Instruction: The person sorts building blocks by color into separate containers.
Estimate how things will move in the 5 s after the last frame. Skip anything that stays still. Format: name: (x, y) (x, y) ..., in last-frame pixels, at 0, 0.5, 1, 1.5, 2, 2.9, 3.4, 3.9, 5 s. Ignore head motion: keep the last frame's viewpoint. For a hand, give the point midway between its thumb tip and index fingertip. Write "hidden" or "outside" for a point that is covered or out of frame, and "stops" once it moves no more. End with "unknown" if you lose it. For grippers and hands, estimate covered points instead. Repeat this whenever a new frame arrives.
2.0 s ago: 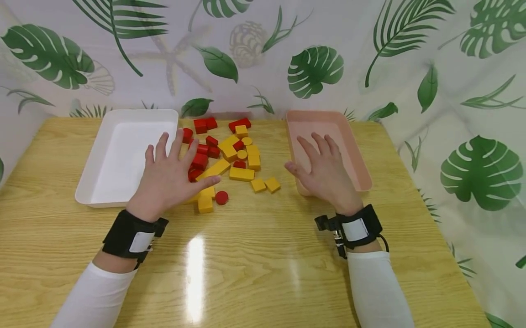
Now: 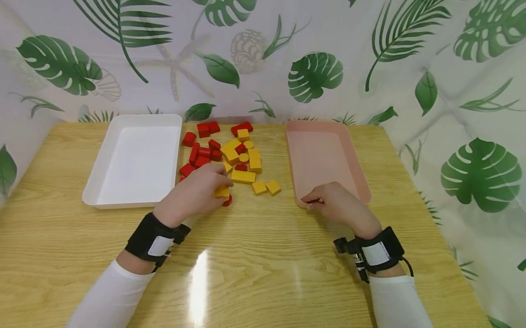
yellow cube: (222, 192) (272, 169) (301, 171) (307, 186) stops
yellow cube: (273, 187) (273, 187) (273, 187) (273, 187) (273, 187) (279, 186) (293, 167) (315, 165) (312, 170)
left hand: (241, 191) (286, 174) (311, 176) (316, 186) (307, 178) (287, 188) (303, 170) (322, 167) (319, 164)

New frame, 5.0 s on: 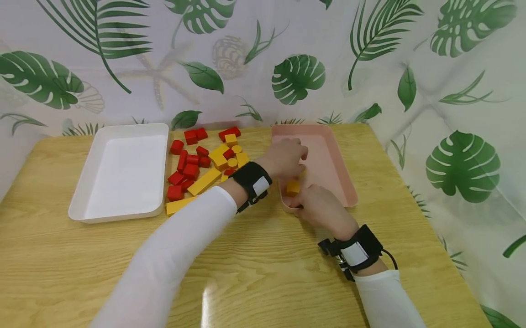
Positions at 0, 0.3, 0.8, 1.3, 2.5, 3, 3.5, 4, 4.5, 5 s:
yellow cube: hidden hidden hidden (250, 165) hidden hidden hidden (281, 183) stops
left hand: (307, 165) (288, 168) (263, 169) (260, 172) (296, 166) (306, 172) (306, 176) (286, 162) (263, 165) (265, 171)

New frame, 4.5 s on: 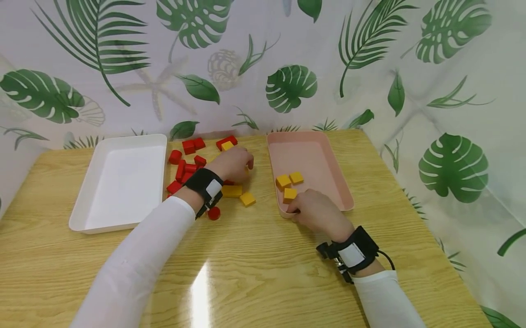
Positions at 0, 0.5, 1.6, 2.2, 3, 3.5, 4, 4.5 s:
yellow cube: (247, 199) (247, 199) (247, 199) (247, 199) (247, 199) (250, 196) (254, 194) (268, 177)
left hand: (259, 172) (262, 177) (290, 171) (292, 175) (273, 180) (262, 195) (263, 194) (278, 179)
right hand: (295, 214) (295, 213) (287, 220) stops

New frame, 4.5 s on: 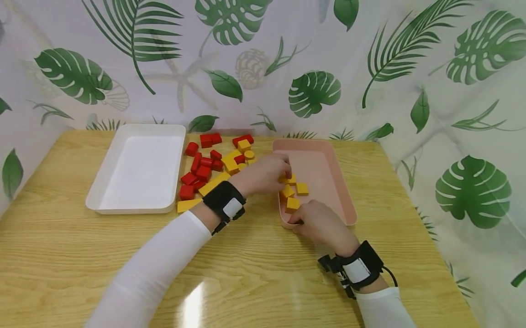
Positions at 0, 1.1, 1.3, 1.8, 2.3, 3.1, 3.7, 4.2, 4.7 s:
yellow cube: (284, 179) (307, 193) (304, 200) stops
yellow rectangular block: (242, 188) (242, 188) (242, 188) (242, 188) (246, 189) (258, 185) (286, 177) (305, 178) (296, 169)
left hand: (293, 182) (314, 192) (306, 187) (268, 172) (260, 189) (270, 184) (295, 178) (311, 177) (305, 168)

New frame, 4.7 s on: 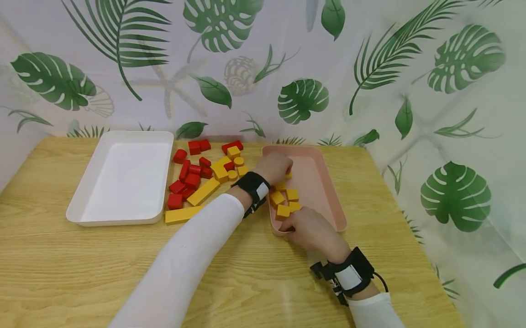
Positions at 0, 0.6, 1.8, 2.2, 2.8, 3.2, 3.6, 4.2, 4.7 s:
yellow cube: (233, 152) (233, 152) hidden (276, 147) (275, 154) (275, 158) (274, 163) stops
left hand: (295, 173) (276, 154) (257, 148) (284, 151) (289, 163) (287, 155) (266, 151) (258, 165) (258, 165)

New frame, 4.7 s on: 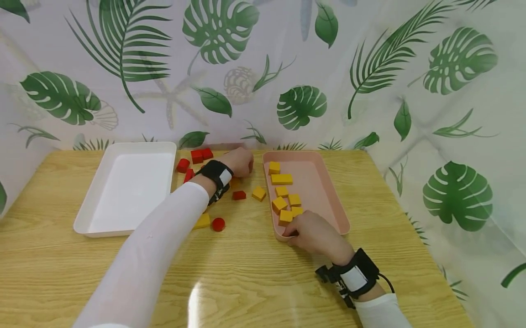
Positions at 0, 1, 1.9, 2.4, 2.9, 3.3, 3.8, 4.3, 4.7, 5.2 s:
yellow cube: (259, 193) (259, 193) (259, 193) (261, 192) (248, 201) (241, 206) (235, 210) (238, 210) (243, 204) (282, 192)
left hand: (259, 171) (296, 189) (281, 181) (271, 191) (272, 188) (281, 182) (267, 190) (250, 210) (256, 204) (292, 196)

